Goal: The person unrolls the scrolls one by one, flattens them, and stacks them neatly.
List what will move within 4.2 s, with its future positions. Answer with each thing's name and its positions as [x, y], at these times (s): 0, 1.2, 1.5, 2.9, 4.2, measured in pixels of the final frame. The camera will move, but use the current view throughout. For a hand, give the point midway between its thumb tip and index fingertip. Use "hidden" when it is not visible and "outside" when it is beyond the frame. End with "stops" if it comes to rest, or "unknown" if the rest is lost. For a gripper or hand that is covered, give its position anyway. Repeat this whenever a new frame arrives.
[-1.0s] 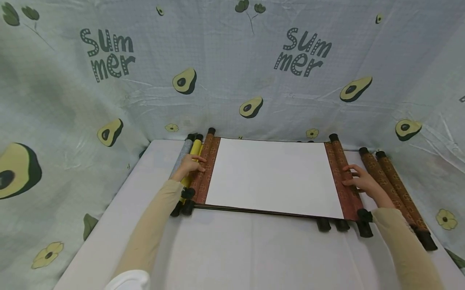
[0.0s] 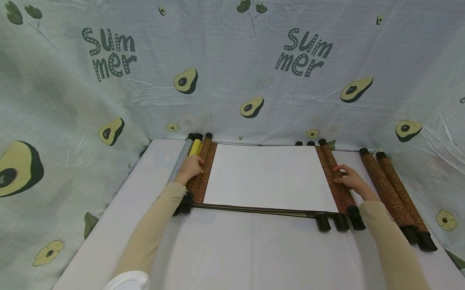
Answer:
left hand: [201, 167] [195, 206] [193, 207] [218, 199] unknown
right hand: [331, 176] [341, 212] [342, 215] [309, 196] [260, 179]

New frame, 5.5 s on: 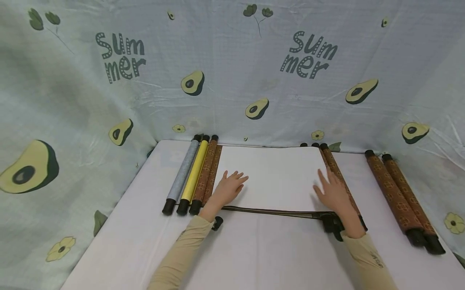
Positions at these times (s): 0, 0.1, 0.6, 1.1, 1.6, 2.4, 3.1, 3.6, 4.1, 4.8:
brown patterned scroll with white paper: [400, 195] [400, 195] [400, 195] [401, 195] [381, 188] [345, 175] [290, 183] [276, 192] stops
left hand: [243, 181] [242, 182] [241, 185] [239, 187] [236, 187] [240, 187] [241, 188] [244, 189] [252, 191] [252, 185]
right hand: [313, 179] [333, 181] [392, 199] [404, 204] unknown

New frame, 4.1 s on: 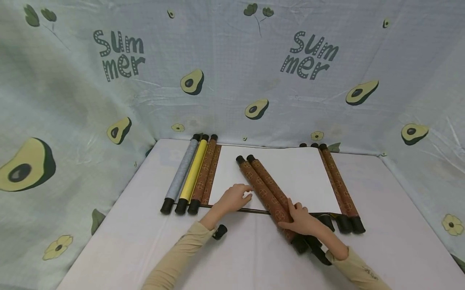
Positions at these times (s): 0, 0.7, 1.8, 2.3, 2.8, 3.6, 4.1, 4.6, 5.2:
brown patterned scroll with white paper: [273, 197] [274, 198] [273, 197] [266, 195] [263, 193] [261, 195] [261, 196] [263, 197] [262, 200]
left hand: [250, 193] [250, 186] [251, 185] [252, 178] [254, 180] [253, 183] [250, 182] [249, 183] [252, 185]
right hand: [281, 211] [282, 191] [276, 188] [270, 183] [262, 183] [264, 186] [266, 187] [268, 182] [264, 192]

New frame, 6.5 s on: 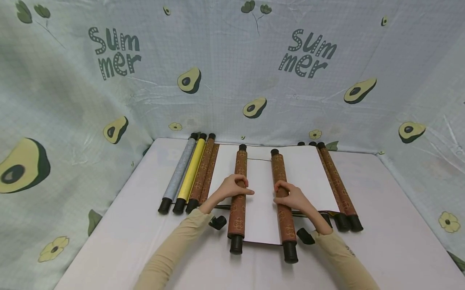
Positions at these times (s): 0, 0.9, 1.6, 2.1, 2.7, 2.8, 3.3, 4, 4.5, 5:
brown patterned scroll with white paper: [260, 197] [263, 197] [265, 197] [267, 196] [267, 196] [267, 196] [268, 196] [269, 196] [273, 196] [275, 198]
left hand: [247, 190] [243, 188] [239, 186] [235, 183] [232, 182] [232, 183] [233, 183] [228, 183] stops
right hand: [271, 196] [280, 195] [287, 195] [292, 195] [296, 193] [296, 193] [298, 195] [306, 197] [313, 197] [316, 201]

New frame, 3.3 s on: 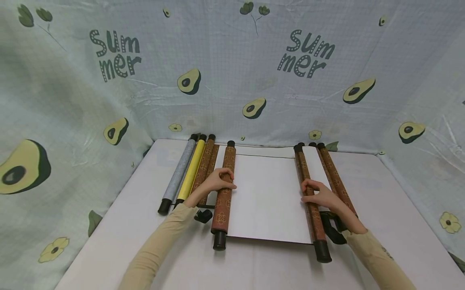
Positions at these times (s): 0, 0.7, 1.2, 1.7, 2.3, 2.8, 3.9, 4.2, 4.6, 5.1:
brown patterned scroll with white paper: [267, 196] [268, 196] [272, 196] [274, 198] [274, 198] [275, 198] [276, 195] [277, 195] [278, 196] [278, 199]
left hand: [232, 183] [227, 183] [227, 183] [227, 183] [222, 182] [222, 184] [219, 180] stops
right hand: [298, 195] [306, 197] [313, 197] [316, 201] [321, 200] [323, 199] [329, 196] [332, 197] [336, 198] [340, 199]

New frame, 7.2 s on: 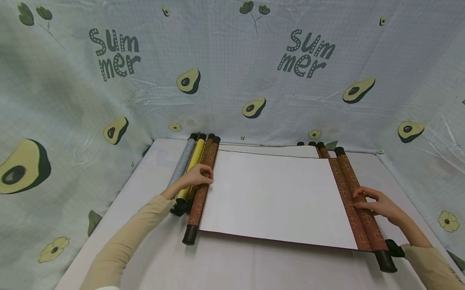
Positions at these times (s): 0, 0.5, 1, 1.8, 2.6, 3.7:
brown patterned scroll with white paper: [278, 197] [279, 196] [278, 195] [278, 195] [278, 187] [282, 173]
left hand: [209, 181] [209, 181] [207, 178] [203, 176] [205, 168] [212, 161]
right hand: [350, 200] [351, 200] [354, 200] [354, 205] [353, 197] [350, 176]

